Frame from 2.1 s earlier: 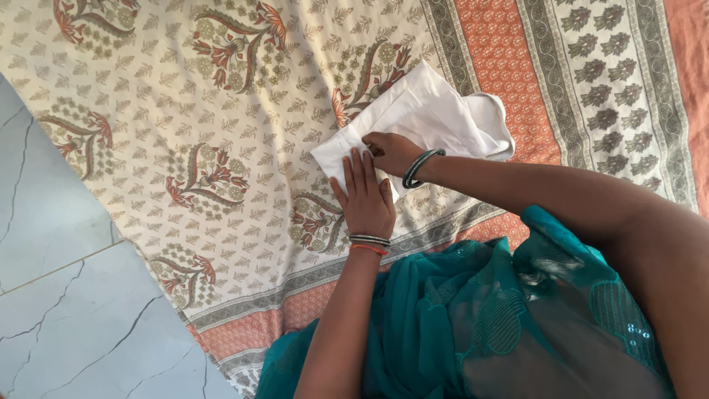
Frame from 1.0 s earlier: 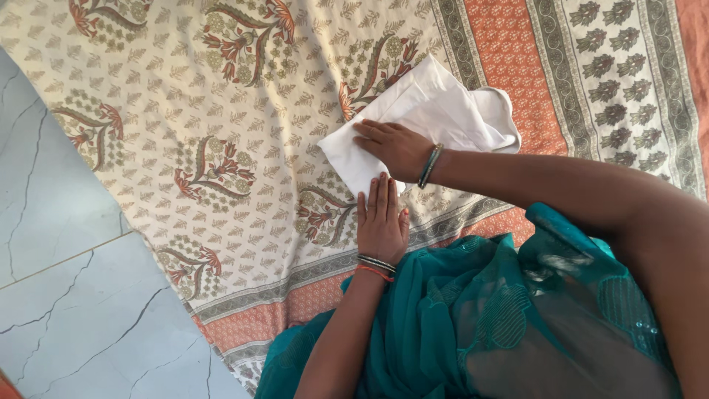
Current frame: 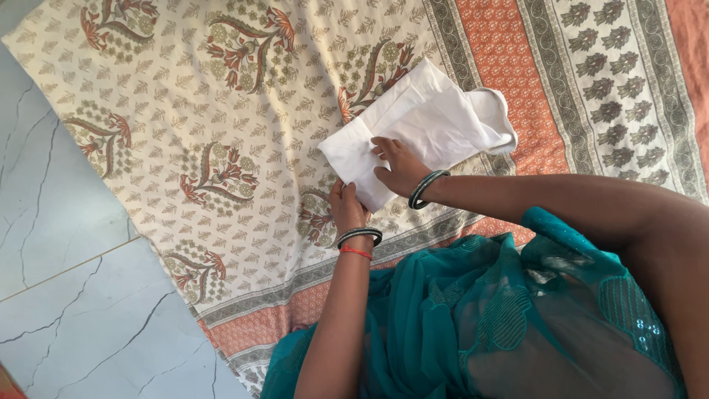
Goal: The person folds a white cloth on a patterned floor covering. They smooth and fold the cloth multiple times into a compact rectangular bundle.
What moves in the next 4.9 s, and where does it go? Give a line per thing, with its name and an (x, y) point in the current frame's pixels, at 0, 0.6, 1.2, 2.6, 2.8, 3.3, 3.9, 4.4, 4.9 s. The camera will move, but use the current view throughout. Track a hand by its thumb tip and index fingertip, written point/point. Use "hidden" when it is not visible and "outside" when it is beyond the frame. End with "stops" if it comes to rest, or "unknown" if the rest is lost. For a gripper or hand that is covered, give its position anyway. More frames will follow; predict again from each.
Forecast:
white cloth garment: (412, 127) (413, 128) (421, 127) (429, 120) (431, 119) (427, 124) stops
left hand: (351, 185)/(344, 176) (358, 179)/(353, 166) (383, 163)/(370, 149) (416, 141)/(389, 117) (425, 136)/(399, 110) (434, 138)/(407, 108) (426, 149)/(397, 116) (419, 153)/(388, 122) (417, 152)/(387, 121)
right hand: (378, 170)/(374, 141) (374, 156)/(374, 140) (385, 145)/(378, 143) (421, 141)/(413, 127) (429, 146)/(422, 126) (454, 130)/(449, 96) (451, 125)/(465, 96) (454, 114)/(468, 79) (458, 131)/(482, 104)

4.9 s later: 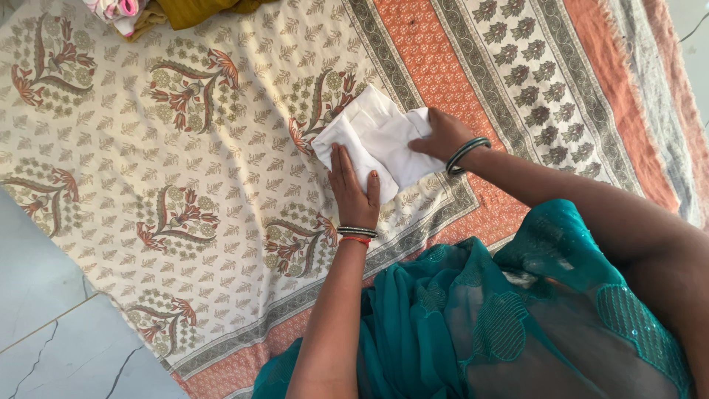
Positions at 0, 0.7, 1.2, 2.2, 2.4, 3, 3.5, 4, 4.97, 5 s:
white cloth garment: (378, 142) (365, 137) (376, 135) (366, 137) (364, 136) (362, 140) (359, 140) (359, 143) stops
left hand: (374, 172)/(341, 146) (378, 171)/(344, 145) (381, 166)/(344, 136) (388, 164)/(385, 142) (392, 161)/(385, 136) (379, 180)/(362, 135) (376, 175)/(366, 140) (367, 180)/(347, 143) (364, 181)/(355, 148) (364, 181)/(353, 148)
right hand: (411, 147)/(429, 120) (397, 164)/(387, 125) (408, 132)/(428, 101) (404, 158)/(404, 123) (403, 173)/(396, 131) (395, 184)/(376, 142) (398, 182)/(384, 135) (377, 186)/(369, 148) (384, 149)/(394, 129) (382, 150)/(393, 129)

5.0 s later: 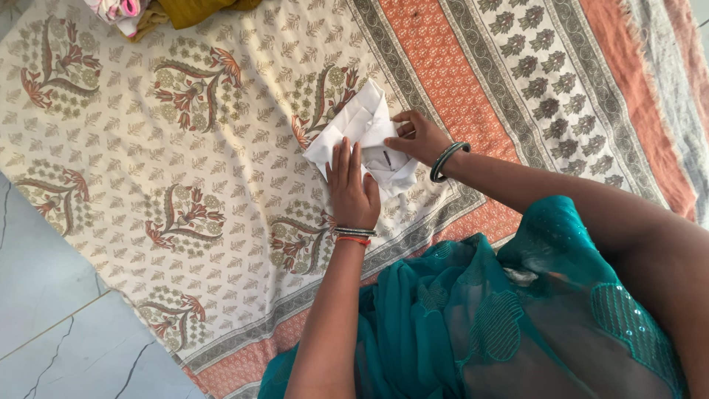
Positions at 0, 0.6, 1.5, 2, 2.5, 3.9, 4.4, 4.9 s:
white cloth garment: (363, 140) (350, 152) (344, 155) (344, 151) (345, 153) (335, 168) stops
left hand: (367, 175)/(356, 141) (348, 184)/(325, 155) (342, 188)/(319, 160) (349, 182)/(329, 151) (353, 181)/(336, 148) (315, 200)/(295, 186) (324, 197)/(302, 185) (336, 191)/(301, 185)
right hand: (386, 143)/(397, 122) (375, 151)/(367, 113) (365, 174)/(344, 144) (354, 176)/(332, 145) (373, 179)/(363, 149) (373, 185)/(351, 160) (362, 202)/(337, 170) (360, 193)/(330, 163)

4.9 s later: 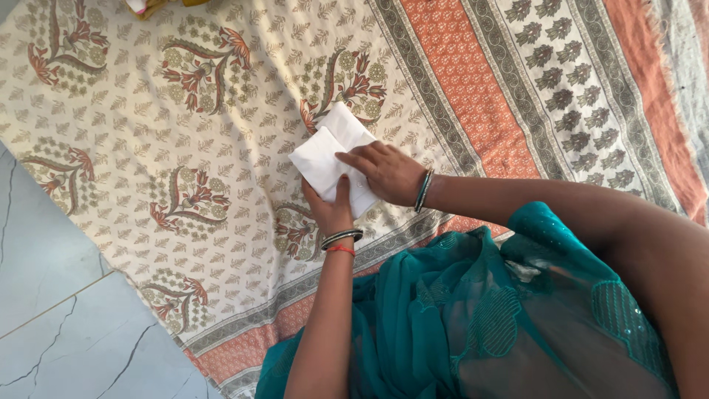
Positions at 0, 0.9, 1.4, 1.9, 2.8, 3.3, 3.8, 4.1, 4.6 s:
white cloth garment: (342, 157) (345, 158) (342, 163) (343, 164) (350, 145) (364, 148) (365, 146) (363, 147) (360, 150)
left hand: (345, 178)/(309, 170) (346, 178)/(306, 173) (339, 185)/(304, 177) (352, 184)/(300, 177) (389, 178)/(337, 151) (417, 181)/(373, 145) (414, 197)/(401, 155) (411, 194)/(400, 157) (413, 199)/(405, 185)
right hand: (369, 180)/(340, 149) (380, 184)/(358, 164) (360, 180)/(340, 154) (339, 165)/(330, 155) (353, 149)/(346, 140) (353, 127)/(359, 127) (358, 115)/(363, 118) (357, 115)/(354, 100) (352, 173)/(329, 149)

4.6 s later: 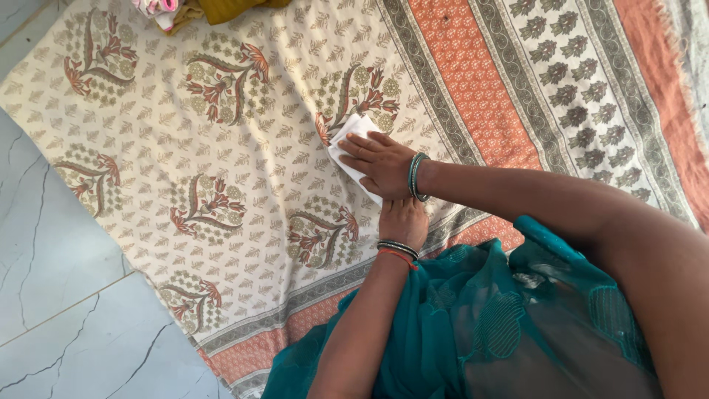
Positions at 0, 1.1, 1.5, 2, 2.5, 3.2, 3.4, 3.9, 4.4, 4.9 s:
white cloth garment: (371, 160) (363, 162) (362, 163) (370, 166) (376, 164) (337, 120) stops
left hand: (421, 208)/(415, 194) (386, 181)/(363, 147) (397, 195)/(357, 151) (397, 190)/(354, 153) (397, 194)/(367, 157) (358, 150)/(347, 120) (358, 153)/(347, 130) (360, 154)/(351, 126) (367, 167)/(358, 134) (369, 166)/(360, 129)
right hand: (362, 181)/(342, 157) (377, 209)/(364, 152) (383, 215)/(365, 153) (388, 191)/(382, 136) (374, 155)/(385, 149) (340, 103)/(342, 79) (323, 123)/(306, 115) (312, 123)/(299, 116) (310, 118)/(295, 111) (317, 104)/(304, 94)

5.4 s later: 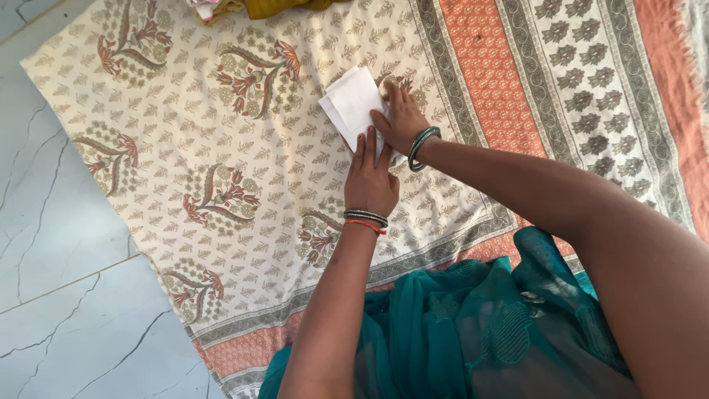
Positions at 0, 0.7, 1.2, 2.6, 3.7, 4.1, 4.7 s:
white cloth garment: (363, 115) (375, 127) (363, 136) (353, 152) (359, 159) (356, 160) (365, 153)
left hand: (387, 175)/(388, 137) (385, 169)/(361, 142) (342, 144)/(350, 139) (329, 159)/(343, 157) (365, 171)/(360, 139) (369, 181)/(367, 147) (385, 153)/(382, 137)
right hand: (374, 113)/(388, 82) (371, 129)/(387, 117) (354, 156)/(360, 126) (394, 168)/(358, 164) (385, 168)/(373, 144) (389, 166)/(363, 137) (412, 156)/(380, 121)

